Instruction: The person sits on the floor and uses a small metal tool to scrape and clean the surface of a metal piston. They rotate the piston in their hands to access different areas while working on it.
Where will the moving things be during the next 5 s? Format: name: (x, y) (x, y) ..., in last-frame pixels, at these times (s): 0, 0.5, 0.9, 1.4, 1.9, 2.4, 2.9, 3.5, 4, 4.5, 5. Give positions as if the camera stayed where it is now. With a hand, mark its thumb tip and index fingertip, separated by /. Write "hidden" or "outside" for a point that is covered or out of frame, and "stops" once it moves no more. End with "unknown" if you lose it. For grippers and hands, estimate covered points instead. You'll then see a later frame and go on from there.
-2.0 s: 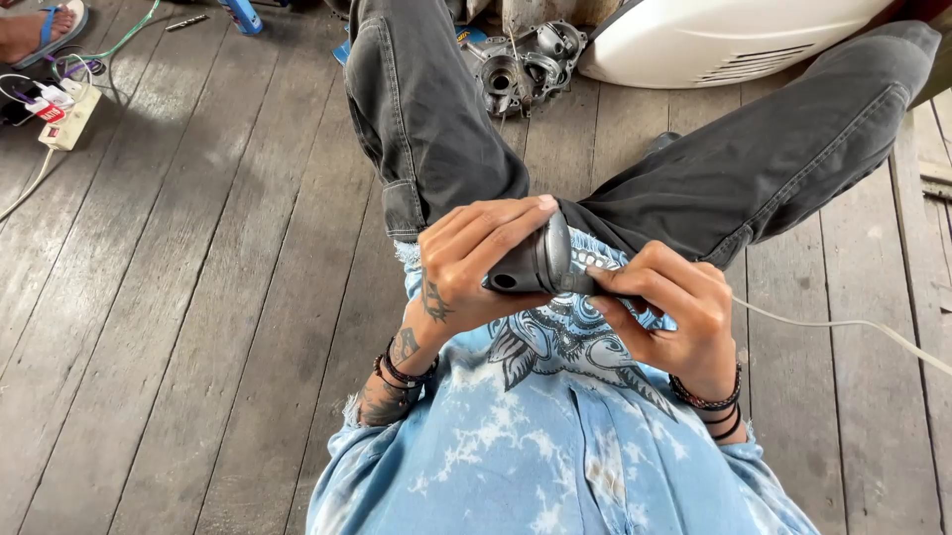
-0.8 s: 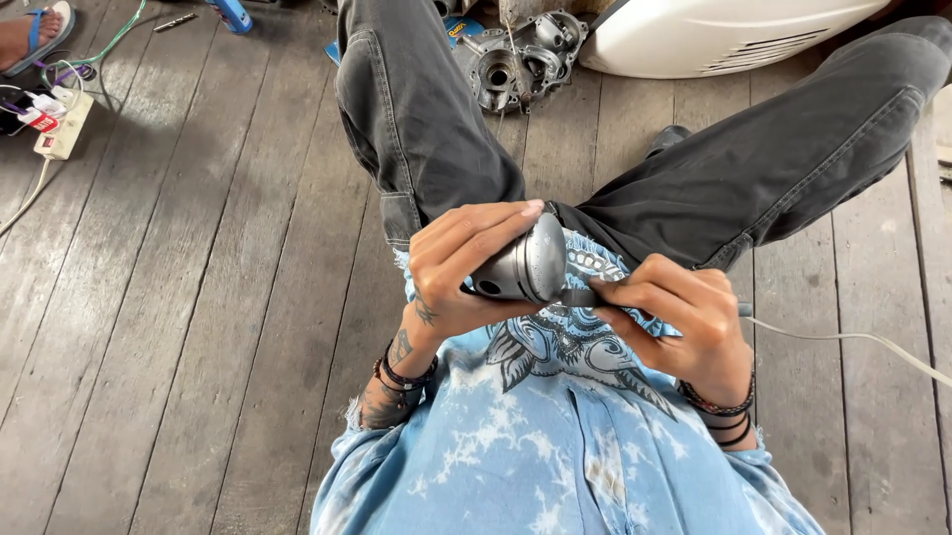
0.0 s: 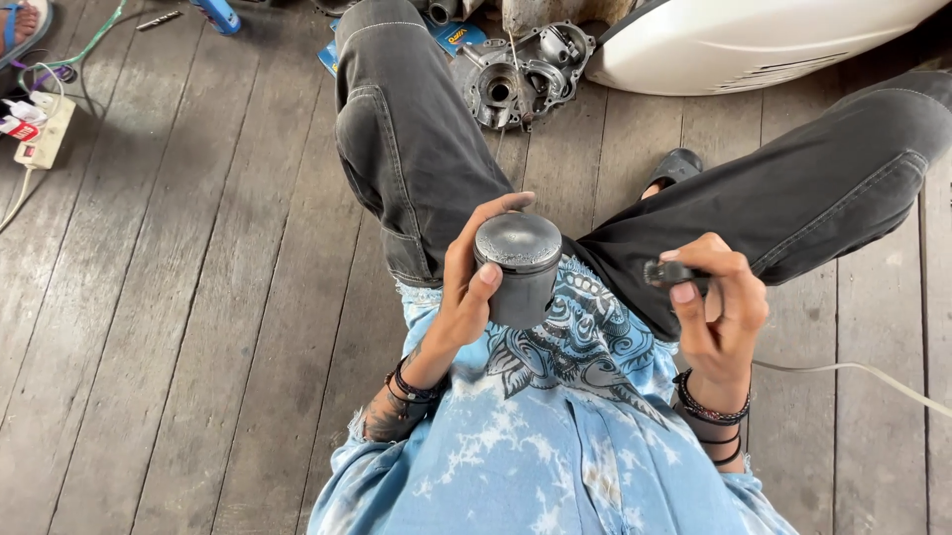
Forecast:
silver metal piston: (519, 266) (540, 194) (533, 236) (519, 342) (513, 404) (516, 385) (515, 297) (513, 208) (515, 262) (512, 328) (512, 333)
small black long-handled brush tool: (693, 276) (637, 186) (643, 246) (652, 359) (652, 402) (673, 382) (686, 269) (688, 197) (613, 338) (620, 418) (635, 409)
left hand: (490, 262)/(526, 188) (520, 200)/(529, 134) (526, 265)/(523, 178) (530, 394)/(507, 268) (524, 465)/(513, 342) (522, 442)/(513, 322) (488, 331)/(519, 225) (463, 185)/(525, 151) (471, 255)/(523, 194) (472, 335)/(522, 245) (484, 349)/(520, 241)
right hand: (681, 281)/(669, 258) (575, 243)/(597, 195) (546, 319)/(591, 266) (550, 425)/(604, 367) (544, 476)/(594, 414) (566, 449)/(624, 384) (624, 321)/(666, 264) (686, 219)/(689, 168) (597, 417)/(549, 302) (621, 506)/(560, 373) (613, 492)/(560, 351)

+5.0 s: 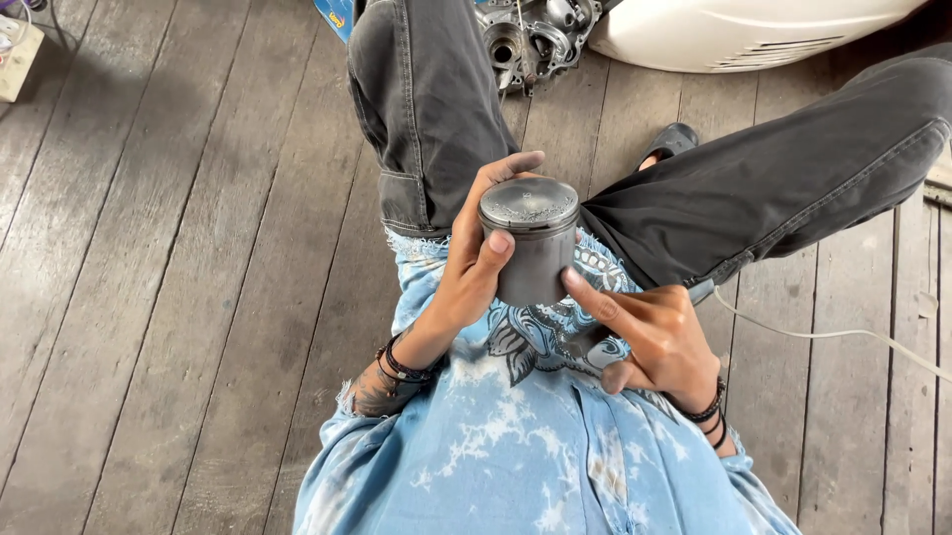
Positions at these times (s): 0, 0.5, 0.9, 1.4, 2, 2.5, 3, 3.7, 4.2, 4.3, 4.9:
silver metal piston: (531, 239) (521, 165) (541, 121) (546, 165) (523, 251) (525, 288) (528, 289) (547, 260) (554, 169) (554, 150) (548, 96)
small black long-handled brush tool: (643, 330) (689, 250) (682, 160) (629, 207) (608, 316) (611, 349) (611, 349) (634, 302) (642, 203) (634, 189) (615, 163)
left hand: (507, 243)/(540, 153) (484, 152)/(526, 101) (511, 101)/(541, 71) (540, 163)/(550, 107) (517, 262)/(527, 180) (516, 298)/(533, 215) (524, 300)/(534, 220) (554, 271)/(555, 199) (544, 152)/(557, 112) (534, 121)/(553, 92) (516, 57)/(557, 46)
right hand: (618, 408)/(569, 278) (735, 247)/(619, 209) (638, 166)/(617, 170) (605, 205)/(611, 196) (567, 321)/(578, 308) (568, 356)/(579, 344) (561, 351)/(577, 339) (585, 293)/(601, 282) (598, 195)/(608, 190) (589, 188)/(602, 187) (567, 167)/(580, 161)

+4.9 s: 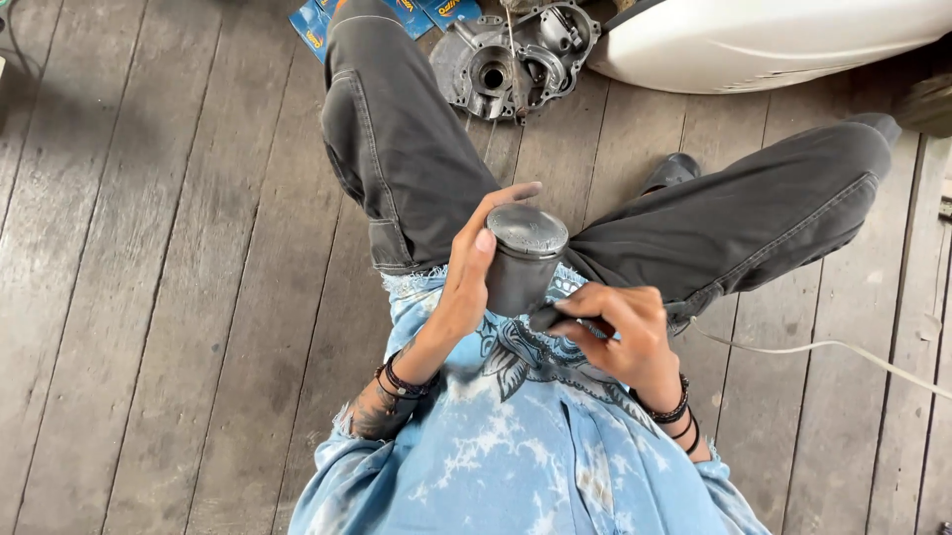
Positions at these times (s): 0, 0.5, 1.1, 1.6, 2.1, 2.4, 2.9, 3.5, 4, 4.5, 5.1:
silver metal piston: (524, 257) (518, 256) (529, 252) (518, 234) (522, 239) (538, 249) (550, 257) (547, 263) (544, 269) (540, 285) (562, 287)
small black long-handled brush tool: (598, 318) (629, 279) (631, 294) (596, 311) (597, 315) (623, 307) (658, 260) (656, 271) (691, 257) (685, 248) (680, 268)
left hand: (486, 228)/(536, 189) (510, 283)/(535, 203) (508, 255)/(535, 186) (503, 244)/(512, 171) (504, 259)/(517, 176) (522, 278)/(532, 184) (539, 289)/(545, 190) (522, 300)/(546, 204) (513, 296)/(547, 211) (490, 267)/(566, 244) (517, 285)/(574, 226)
right hand: (546, 321)/(561, 307) (582, 276)/(603, 264) (578, 296)/(603, 281) (541, 311)/(563, 301) (540, 317)/(562, 303) (571, 310)/(586, 292) (616, 299)/(622, 261) (597, 319)/(612, 285) (617, 272)/(637, 248) (681, 260)/(670, 238) (674, 370)/(661, 265)

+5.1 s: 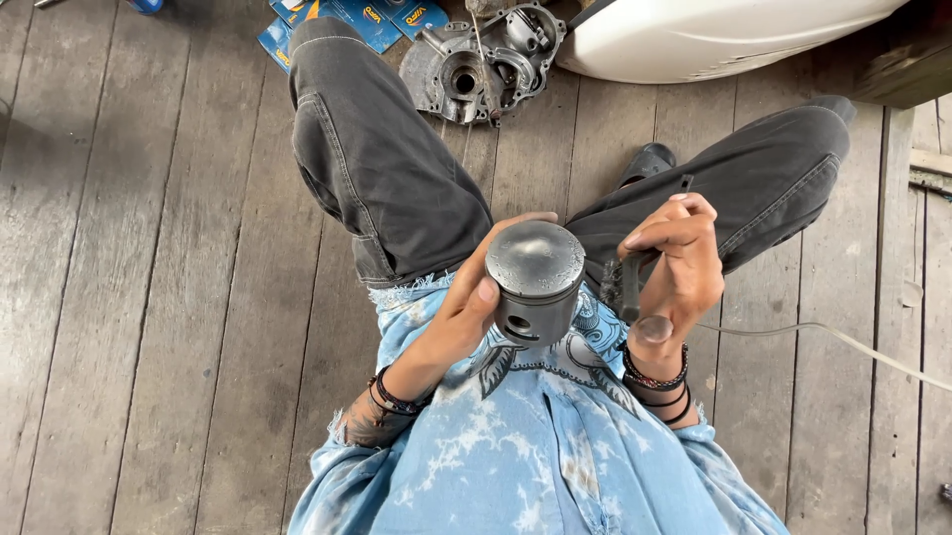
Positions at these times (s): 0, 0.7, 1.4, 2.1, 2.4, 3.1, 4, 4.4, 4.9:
silver metal piston: (534, 279) (527, 273) (524, 283) (513, 281) (518, 288) (513, 271) (496, 384) (507, 452) outside
small black long-handled brush tool: (646, 251) (652, 257) (646, 266) (628, 263) (633, 253) (619, 266) (599, 356) (624, 417) (658, 482)
left hand: (489, 281)/(542, 220) (506, 308)/(531, 208) (512, 335)/(543, 229) (523, 323)/(531, 231) (524, 334)/(537, 237) (526, 307)/(523, 224) (502, 416)/(495, 323) (507, 488)/(503, 390) outside/(507, 476)
right hand: (646, 350)/(629, 250) (560, 361)/(620, 264) (559, 367)/(618, 278) (542, 358)/(595, 275) (563, 343)/(611, 254) (533, 357)/(587, 269) (566, 423)/(620, 329) (583, 482)/(646, 378) outside/(616, 463)

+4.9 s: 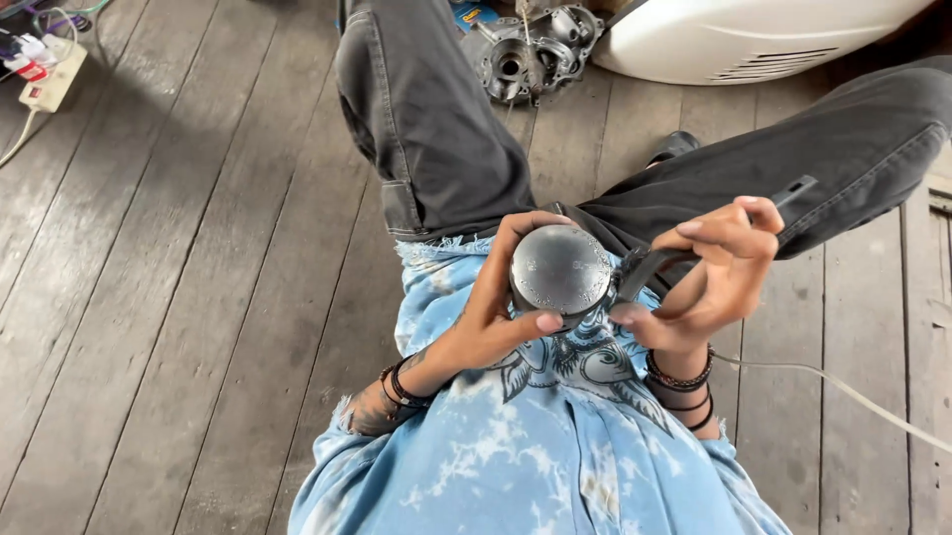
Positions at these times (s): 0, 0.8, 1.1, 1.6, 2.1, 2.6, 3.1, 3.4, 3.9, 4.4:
silver metal piston: (559, 273) (556, 262) (560, 255) (561, 182) (569, 126) (575, 114) (581, 170) (567, 225) (558, 275) (562, 281)
small black long-handled brush tool: (699, 239) (681, 263) (682, 255) (692, 150) (666, 116) (672, 90) (681, 136) (679, 202) (679, 246) (673, 278)
left hand: (560, 315)/(560, 224) (555, 304)/(553, 210) (561, 297)/(557, 204) (563, 210)/(560, 138) (575, 143)/(567, 90) (578, 123)/(574, 78) (593, 202)/(593, 132) (579, 255)/(580, 178) (570, 316)/(565, 224) (577, 323)/(572, 230)
right hand: (614, 316)/(657, 251) (565, 371)/(632, 274) (570, 363)/(633, 266) (597, 236)/(663, 155) (579, 195)/(631, 120) (604, 160)/(642, 97) (620, 206)/(655, 143) (600, 296)/(648, 208) (601, 326)/(653, 243) (580, 375)/(635, 287)

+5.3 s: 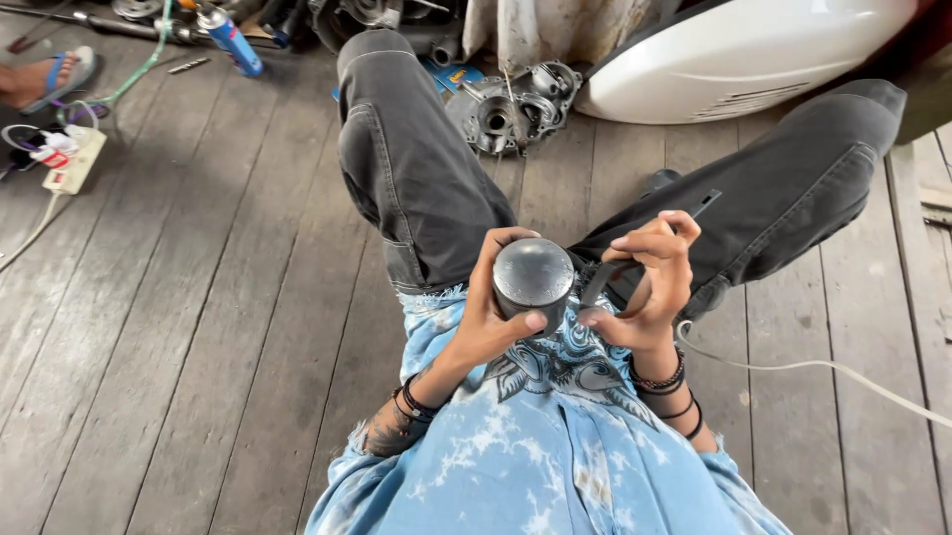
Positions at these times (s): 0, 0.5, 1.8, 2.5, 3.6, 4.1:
silver metal piston: (533, 282) (536, 174) (532, 323) (531, 341) (541, 198) (543, 201)
small black long-handled brush tool: (644, 250) (624, 160) (644, 319) (653, 329) (625, 188) (629, 178)
left hand: (548, 323)/(537, 234) (532, 187)/(536, 146) (540, 369)/(530, 273) (534, 392)/(530, 288) (567, 231)/(549, 167) (556, 216)/(554, 170)
right hand: (568, 327)/(615, 250) (553, 236)/(594, 173) (551, 401)/(606, 319) (556, 411)/(609, 327) (565, 254)/(596, 188) (579, 236)/(607, 187)

